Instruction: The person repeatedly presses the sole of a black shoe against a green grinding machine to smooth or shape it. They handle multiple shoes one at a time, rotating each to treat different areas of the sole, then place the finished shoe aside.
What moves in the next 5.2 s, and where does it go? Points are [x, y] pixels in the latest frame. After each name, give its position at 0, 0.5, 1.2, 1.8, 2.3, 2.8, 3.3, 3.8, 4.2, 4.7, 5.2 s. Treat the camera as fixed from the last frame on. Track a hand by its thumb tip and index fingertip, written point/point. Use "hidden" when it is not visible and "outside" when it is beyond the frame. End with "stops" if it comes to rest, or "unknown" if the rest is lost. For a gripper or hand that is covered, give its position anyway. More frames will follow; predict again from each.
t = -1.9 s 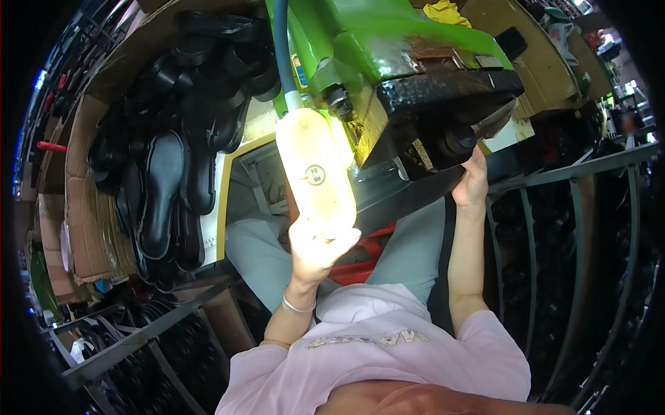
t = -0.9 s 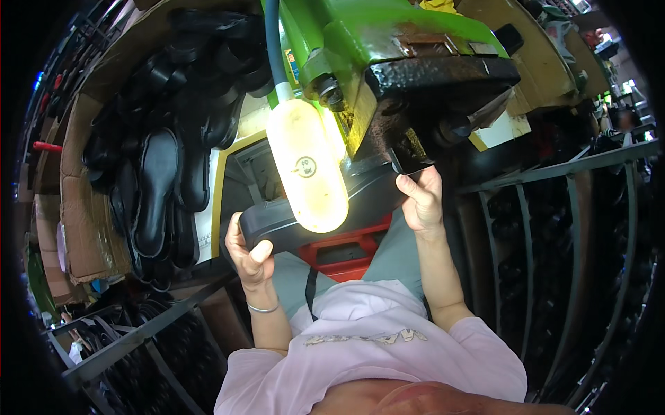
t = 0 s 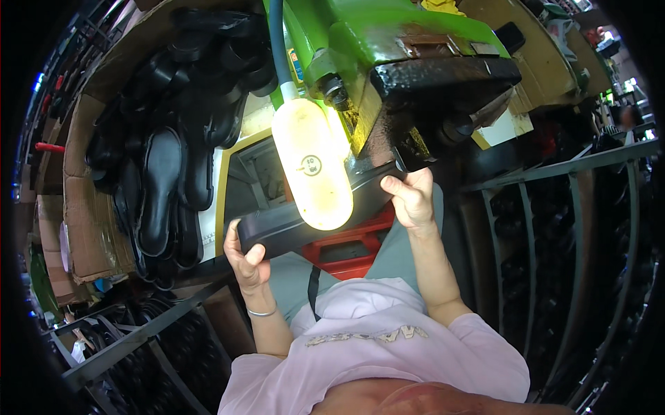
black shoe sole: [338, 213] [361, 190] [371, 203] [411, 181] [409, 181] [412, 184] [405, 195] [421, 183] [400, 183] [422, 178] [395, 185]
left hand: [259, 248]/[249, 218] [363, 198]/[344, 188] [372, 188]/[367, 181] [378, 195]/[368, 177] [367, 193]/[359, 177] [359, 199]/[347, 184] [382, 190]/[371, 182] [365, 194]/[356, 184] [340, 200]/[335, 189] [374, 183]/[356, 178] [330, 197]/[330, 188]
right hand: [381, 181]/[390, 155] [386, 178]/[393, 157] [353, 244]/[353, 212] [463, 178]/[465, 162] [459, 177]/[460, 154] [458, 168]/[459, 148] [423, 218]/[414, 204] [470, 171]/[474, 153] [449, 167]/[456, 140] [472, 156]/[477, 132] [445, 172]/[456, 140]

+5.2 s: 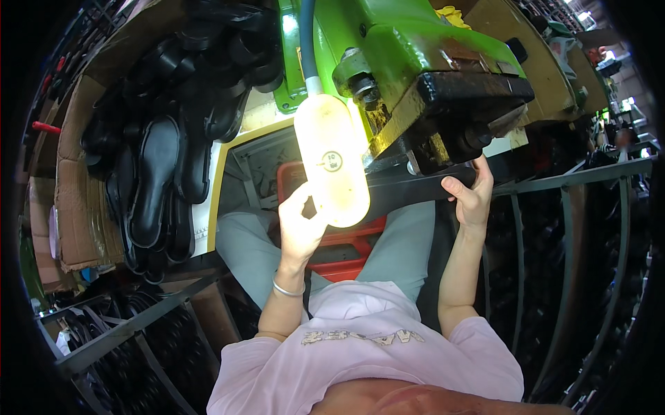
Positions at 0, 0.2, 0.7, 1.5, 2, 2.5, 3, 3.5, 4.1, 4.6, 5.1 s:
black shoe sole: [395, 190] [402, 185] [405, 187] [393, 187] [383, 190] [367, 192] [364, 194] [353, 204] hidden hidden hidden
black shoe sole: [193, 156] [193, 156] [193, 156] [193, 156] [193, 156] [193, 156] [193, 156] [193, 156] [193, 156] [175, 187] [348, 227]
left hand: [330, 198]/[330, 188] [330, 203]/[334, 189] [339, 193]/[329, 188] [328, 193]/[323, 183] [344, 211]/[329, 192] [309, 202]/[295, 197] [342, 215]/[326, 195] [336, 227]/[319, 217] [260, 233]/[249, 221] [170, 211]/[161, 194] [326, 247]/[322, 206]
right hand: [444, 180]/[456, 150] [456, 179]/[470, 147] [459, 169]/[463, 149] [440, 175]/[451, 144] [409, 195]/[430, 158] [395, 200]/[410, 162] [373, 209]/[394, 171] [354, 214]/[387, 168] [461, 142]/[477, 123] [414, 151]/[421, 130] [371, 244]/[373, 230]

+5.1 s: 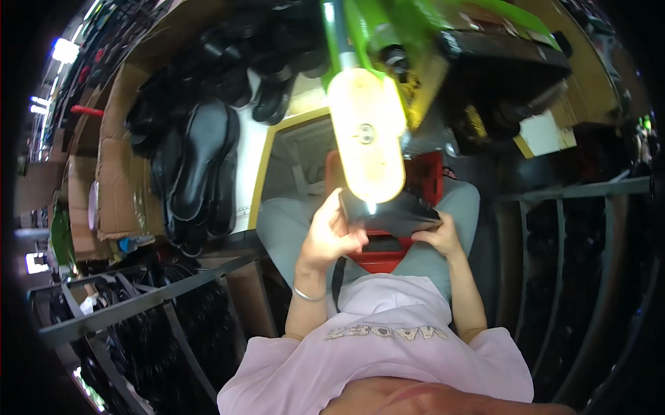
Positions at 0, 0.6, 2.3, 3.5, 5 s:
black shoe sole: [390, 215] [424, 199] [387, 195] [402, 182] [447, 196]
left hand: [364, 231]/[365, 191] [417, 203]/[410, 176] [327, 218]/[317, 196] [370, 200]/[365, 185] [410, 191]/[404, 183]
right hand: [412, 236]/[416, 221] [441, 236]/[443, 217] [446, 177]/[456, 160] [421, 186]/[430, 169] [484, 216]/[491, 199]

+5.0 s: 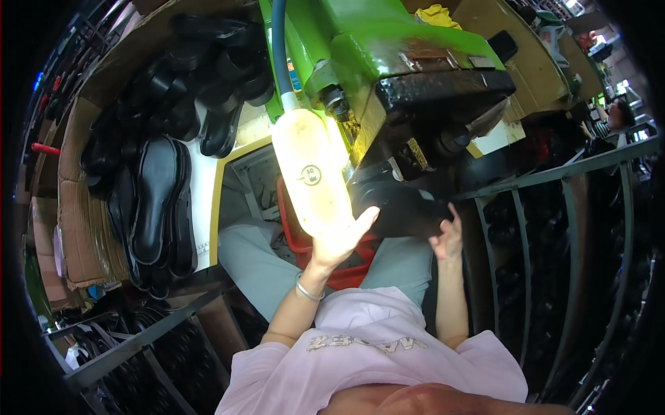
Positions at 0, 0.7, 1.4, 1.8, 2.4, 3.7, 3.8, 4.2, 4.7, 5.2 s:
black shoe sole: [400, 207] [384, 205] [412, 199] [417, 193] [395, 205] [416, 202] [417, 198] [411, 194] [399, 194] [394, 196]
left hand: [363, 209]/[356, 202] [370, 196]/[363, 188] [367, 202]/[353, 201] [374, 210]/[364, 198] [360, 215]/[349, 199] [366, 199]/[360, 196] [364, 201]/[358, 192] [357, 211]/[352, 200] [345, 212]/[334, 192] [356, 215]/[339, 198]
right hand: [440, 220]/[445, 202] [377, 249]/[374, 222] [459, 196]/[464, 169] [472, 182]/[475, 156] [430, 209]/[427, 187] [478, 192]/[473, 177] [479, 173]/[475, 158] [473, 170]/[470, 148] [464, 147]/[461, 126] [460, 166]/[466, 131]

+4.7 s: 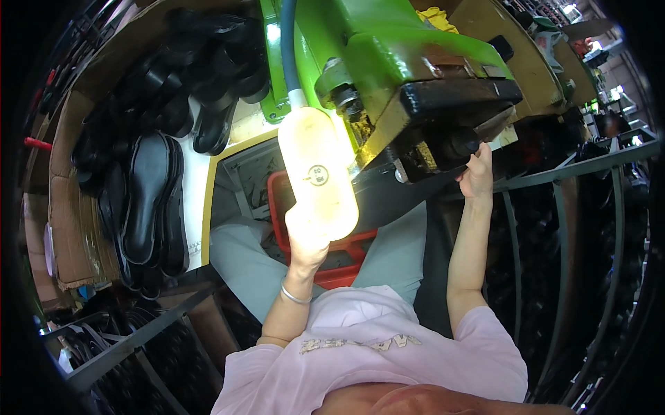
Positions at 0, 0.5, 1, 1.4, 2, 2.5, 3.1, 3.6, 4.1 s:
black shoe sole: [393, 195] [389, 197] [374, 201] [360, 209] [342, 216] [347, 206] [342, 209] [347, 217] [353, 206]
left hand: [339, 213]/[328, 192] [350, 216]/[333, 199] [307, 210]/[304, 198] [254, 208]/[266, 216] [278, 202]/[268, 208] [285, 215]/[271, 218] [306, 231]/[286, 224] [320, 195]/[326, 194] [356, 230]/[332, 201]
right hand: [458, 149]/[455, 128] [454, 168]/[460, 134] [434, 168]/[438, 132] [409, 197]/[416, 155] [396, 197]/[404, 159] [375, 211]/[391, 176] [341, 223]/[358, 189] [347, 236]/[361, 199] [392, 210]/[393, 181]

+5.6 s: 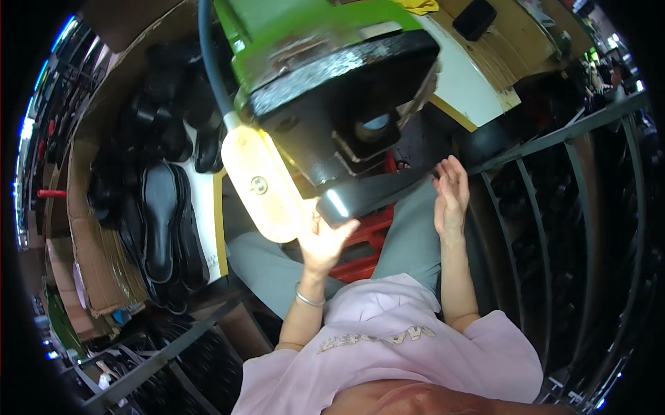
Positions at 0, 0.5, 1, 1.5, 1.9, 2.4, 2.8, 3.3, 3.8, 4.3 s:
black shoe sole: [379, 192] [426, 55] hidden hidden hidden hidden hidden hidden hidden hidden
black shoe sole: [209, 145] [209, 145] [209, 145] [217, 248] [359, 226] [378, 211] [375, 187] [398, 169] [352, 193] [362, 188]
left hand: [356, 221]/[331, 203] [309, 210]/[307, 204] [232, 175]/[220, 161] [240, 257]/[207, 252] [356, 226]/[343, 200] [360, 220]/[348, 201] [343, 219]/[318, 194] [361, 208]/[345, 191] [308, 230]/[287, 210] [316, 224]/[291, 202]
right hand: [445, 176]/[452, 157] [438, 72]/[441, 52] [459, 66]/[463, 66] [430, 141]/[439, 129] [377, 247]/[372, 223] [412, 243]/[407, 220] [434, 162]/[439, 144] [457, 142]/[458, 122] [416, 157]/[421, 135] [424, 156]/[428, 134]

